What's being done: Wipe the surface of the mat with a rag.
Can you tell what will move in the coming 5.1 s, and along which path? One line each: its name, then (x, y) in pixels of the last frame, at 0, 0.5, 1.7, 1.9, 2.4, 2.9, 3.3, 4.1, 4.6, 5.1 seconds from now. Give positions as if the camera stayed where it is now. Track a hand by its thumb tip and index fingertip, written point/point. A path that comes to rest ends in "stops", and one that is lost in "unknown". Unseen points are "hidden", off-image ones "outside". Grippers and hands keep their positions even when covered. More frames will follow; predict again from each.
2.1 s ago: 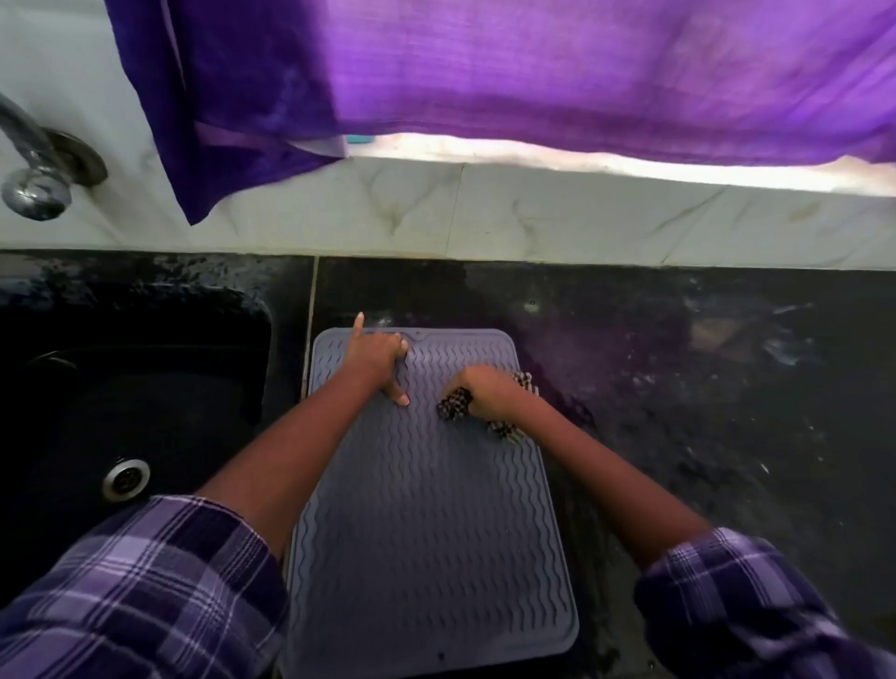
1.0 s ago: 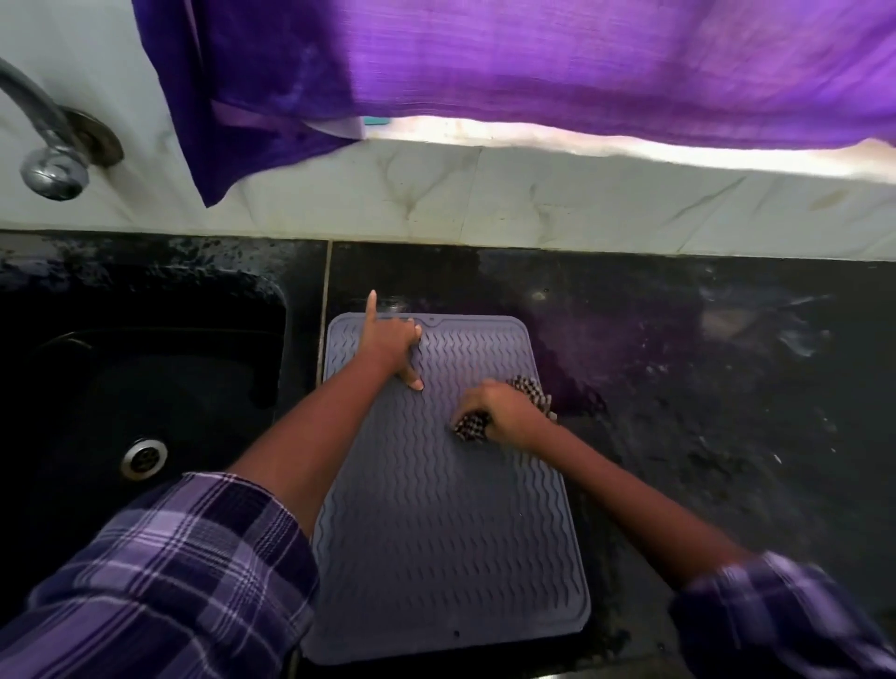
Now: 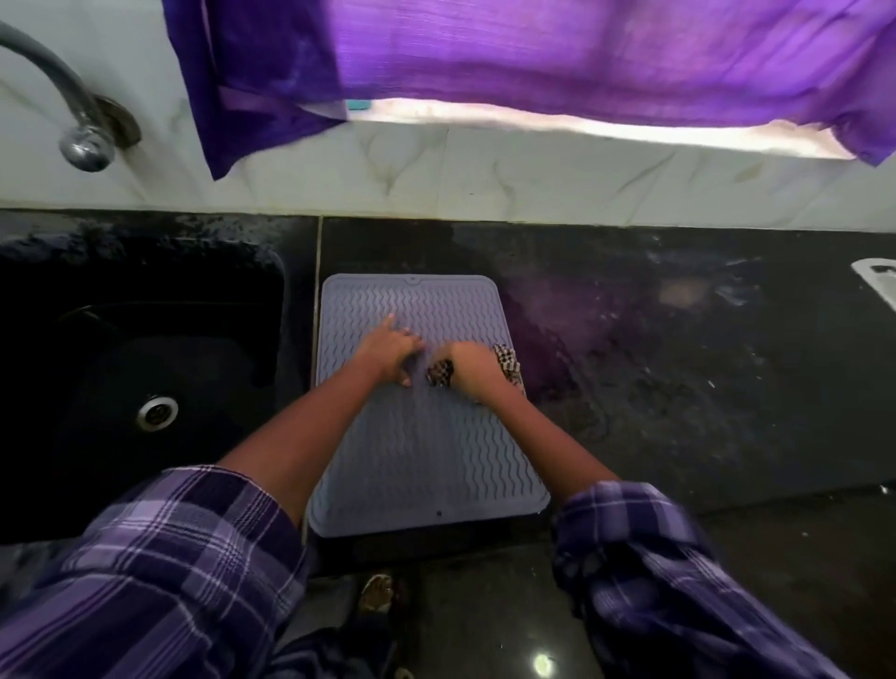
black-and-white checked rag: (479, 368) (496, 461) (570, 454) (521, 443) (527, 333) (490, 288) (481, 298) (478, 316) (489, 356) (507, 482)
left hand: (410, 382)/(423, 337) (423, 432)/(418, 367) (434, 457)/(424, 395) (434, 443)/(421, 403) (436, 336)/(431, 321) (437, 342)/(428, 300) (437, 341)/(429, 296) (430, 375)/(418, 315) (429, 380)/(418, 341) (434, 444)/(426, 380)
right hand: (449, 373)/(433, 365) (468, 471)/(451, 460) (520, 466)/(509, 457) (505, 434)/(481, 426) (503, 323)/(485, 318) (467, 286)/(453, 281) (454, 295)/(445, 291) (452, 315)/(440, 313) (466, 360)/(447, 352) (497, 469)/(467, 470)

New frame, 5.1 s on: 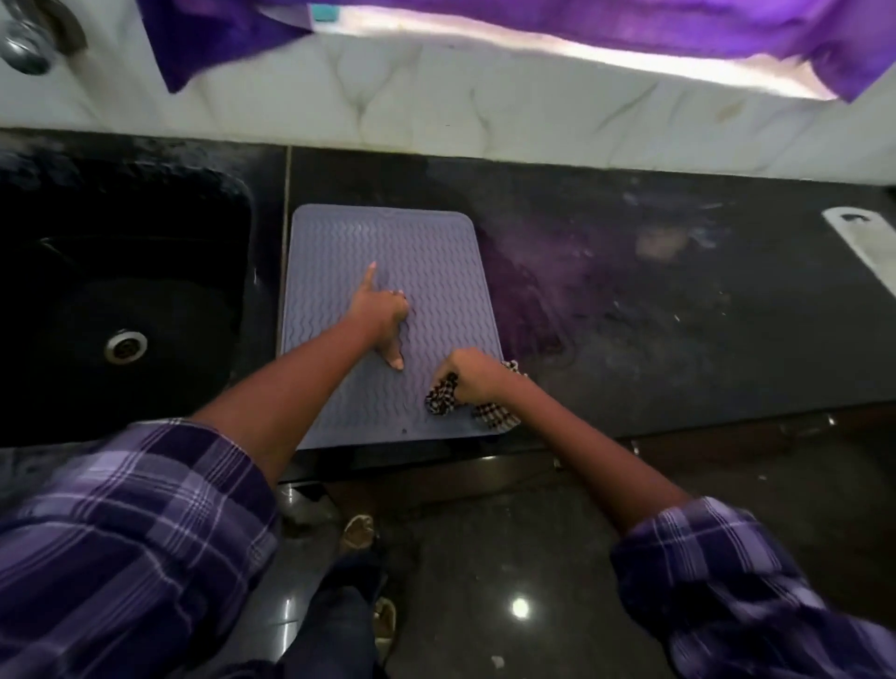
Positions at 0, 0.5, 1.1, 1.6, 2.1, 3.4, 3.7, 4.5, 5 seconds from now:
black-and-white checked rag: (473, 400) (476, 417) (564, 382) (415, 418) (499, 400) (484, 281) (470, 238) (457, 258) (456, 311)
left hand: (403, 368)/(397, 309) (408, 376)/(403, 328) (410, 367)/(409, 324) (342, 366)/(348, 333) (361, 362)/(351, 322) (425, 266)/(413, 228) (423, 267)/(413, 228) (410, 292)/(405, 247) (398, 310)/(402, 275)
right hand: (464, 388)/(435, 391) (454, 422)/(432, 412) (507, 395)/(498, 388) (394, 411)/(374, 405) (477, 409)/(461, 401) (474, 267)/(451, 277) (448, 234)/(440, 230) (435, 256)/(426, 254) (436, 303)/(423, 299)

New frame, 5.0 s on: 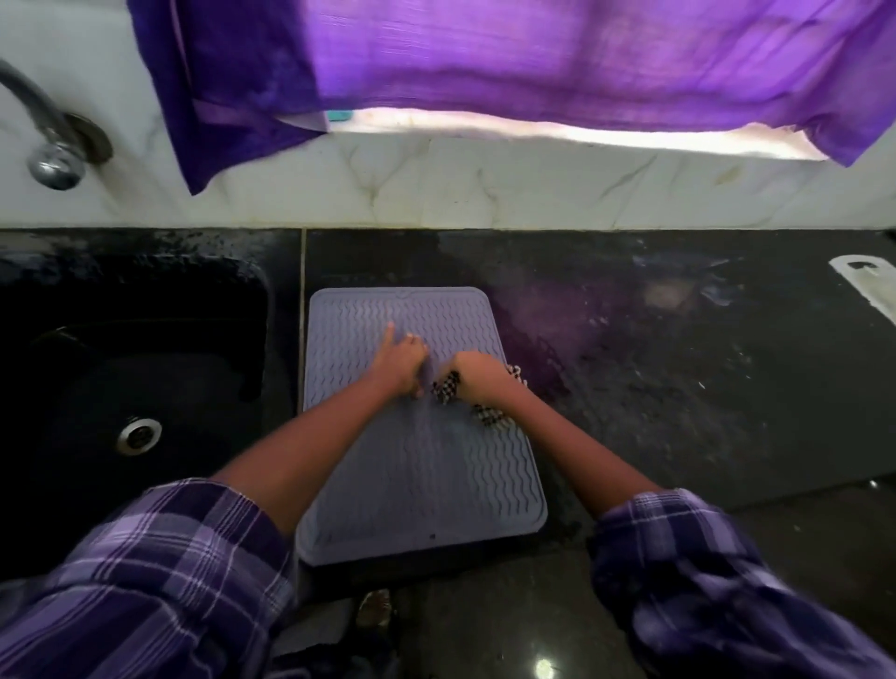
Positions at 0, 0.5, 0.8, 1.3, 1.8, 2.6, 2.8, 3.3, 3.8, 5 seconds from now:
black-and-white checked rag: (479, 395) (515, 516) (516, 424) (529, 483) (529, 543) (618, 478) (572, 460) (518, 319) (520, 345) (511, 323)
left hand: (419, 393)/(421, 354) (417, 448)/(422, 371) (447, 487)/(438, 404) (437, 493)/(438, 404) (431, 498)/(436, 402) (446, 504)/(443, 413) (447, 448)/(446, 412) (451, 352)/(443, 318) (456, 359)/(440, 323) (459, 358)/(443, 320)
right hand: (458, 388)/(444, 382) (502, 499)/(469, 503) (499, 416)/(478, 405) (508, 475)/(480, 468) (513, 522)/(473, 520) (566, 485)/(546, 477) (554, 443)/(527, 434) (510, 303)/(486, 291) (492, 338)/(478, 338) (477, 313)/(471, 312)

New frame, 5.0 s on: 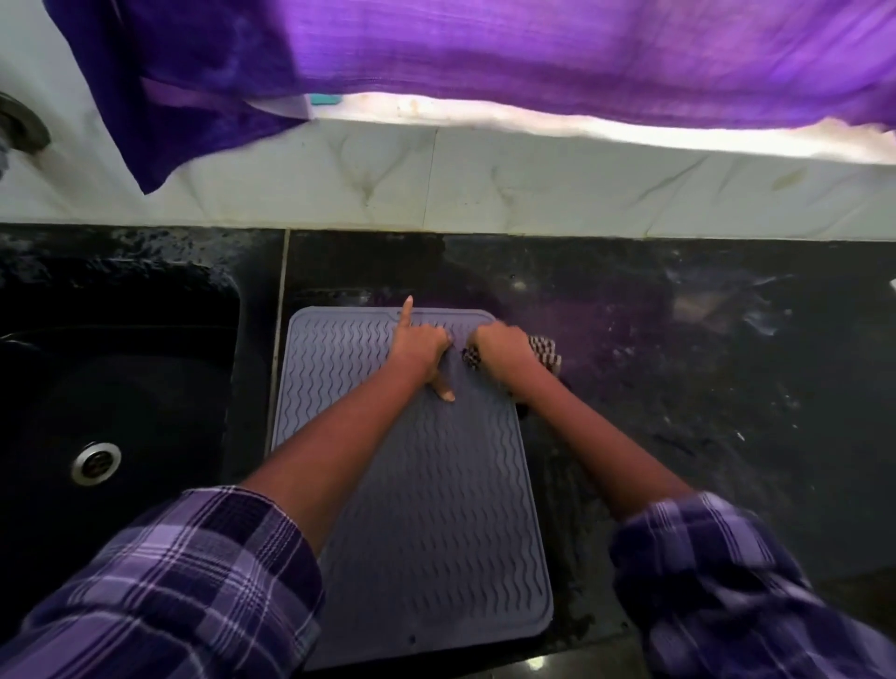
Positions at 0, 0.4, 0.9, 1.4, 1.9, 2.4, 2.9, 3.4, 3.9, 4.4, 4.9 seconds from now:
black-and-white checked rag: (521, 356) (493, 339) (529, 392) (539, 492) (534, 496) (544, 516) (557, 586) (540, 580) (516, 501) (417, 327) (440, 540)
left hand: (457, 395)/(441, 345) (458, 394)/(444, 334) (458, 394)/(442, 336) (458, 394)/(439, 340) (434, 485)/(441, 406) (464, 568)/(424, 456) (444, 560)/(426, 460) (419, 541)/(423, 441) (383, 434)/(359, 384) (359, 421)/(336, 345) (358, 423)/(336, 361)
right hand: (481, 343)/(475, 339) (472, 325)/(453, 317) (509, 370)/(482, 371) (524, 476)/(491, 467) (504, 485)/(487, 473) (519, 508)/(492, 486) (532, 570)/(500, 549) (523, 565)/(491, 548) (499, 482)/(471, 476) (391, 329)/(374, 314) (427, 560)/(393, 544)

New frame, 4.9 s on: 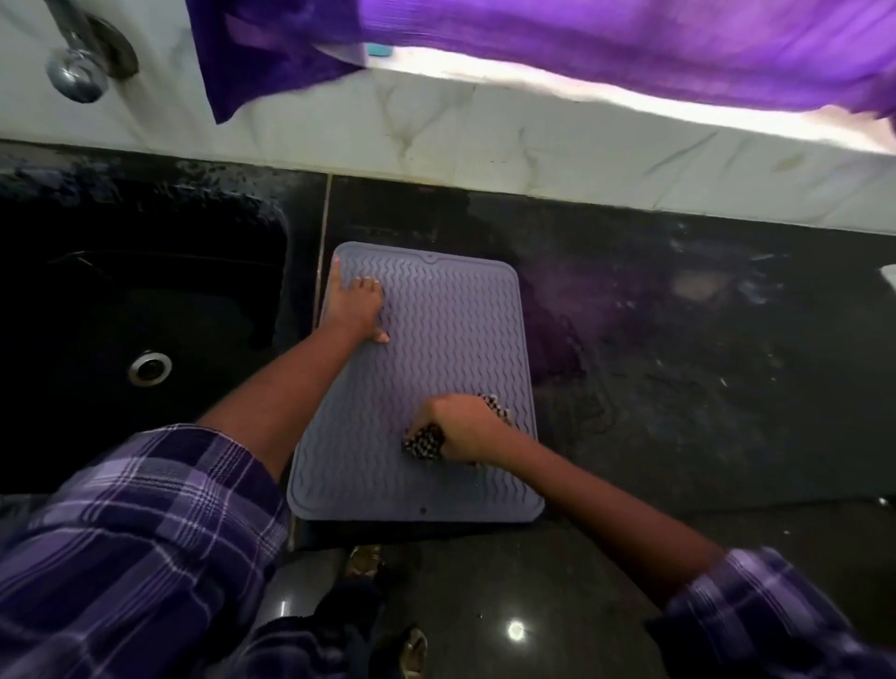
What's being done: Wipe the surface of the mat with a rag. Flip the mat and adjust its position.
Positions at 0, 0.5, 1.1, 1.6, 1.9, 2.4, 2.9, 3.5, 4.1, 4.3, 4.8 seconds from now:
black-and-white checked rag: (455, 431) (500, 485) (544, 510) (464, 313) (422, 281) (382, 298) (373, 395) (503, 494) (677, 411) stops
left hand: (387, 338)/(371, 286) (405, 435)/(399, 354) (405, 437)/(381, 372) (336, 299)/(345, 304) (345, 255)/(363, 247) (348, 262)/(361, 253) (350, 297)/(352, 272) (356, 367)/(358, 352) (369, 387)/(358, 378) (347, 357)/(344, 358) (349, 249)/(349, 236)
right hand: (444, 444)/(415, 434) (477, 501)/(450, 488) (533, 488)/(494, 488) (453, 297)/(429, 283) (405, 270)/(394, 251) (365, 284)/(356, 280) (359, 380)/(335, 373) (480, 473)/(458, 449) (597, 386)/(604, 356) (544, 359)/(535, 343) (505, 269)/(504, 254)

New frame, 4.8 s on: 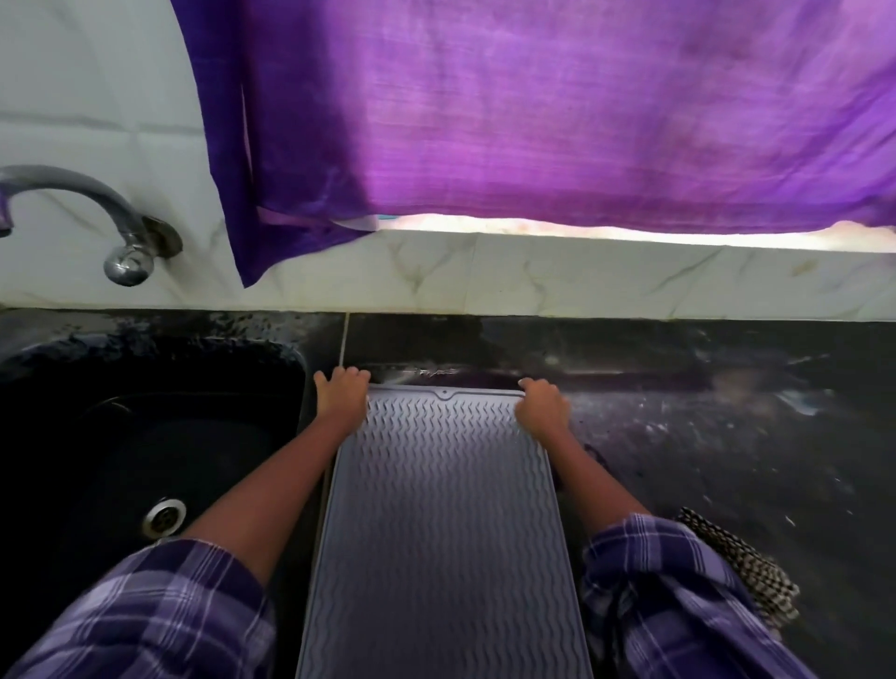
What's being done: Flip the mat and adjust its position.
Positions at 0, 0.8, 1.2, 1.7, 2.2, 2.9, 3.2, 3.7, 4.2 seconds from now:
grey ribbed silicone mat: (442, 535) (449, 537) (454, 519) (451, 496) stops
left hand: (364, 390)/(365, 375) (341, 359)/(351, 357) (339, 355)/(347, 351) (345, 333)/(357, 333) (355, 339)/(364, 321) (385, 478)/(384, 411) (383, 517)/(381, 415) (345, 370)/(349, 366) (356, 353)/(358, 350)
right hand: (524, 401)/(522, 383) (553, 365)/(546, 363) (555, 337)/(549, 340) (537, 333)/(532, 336) (513, 355)/(524, 335) (436, 475)/(456, 429) (438, 482)/(454, 436) (505, 377)/(513, 358) (510, 359)/(511, 360)

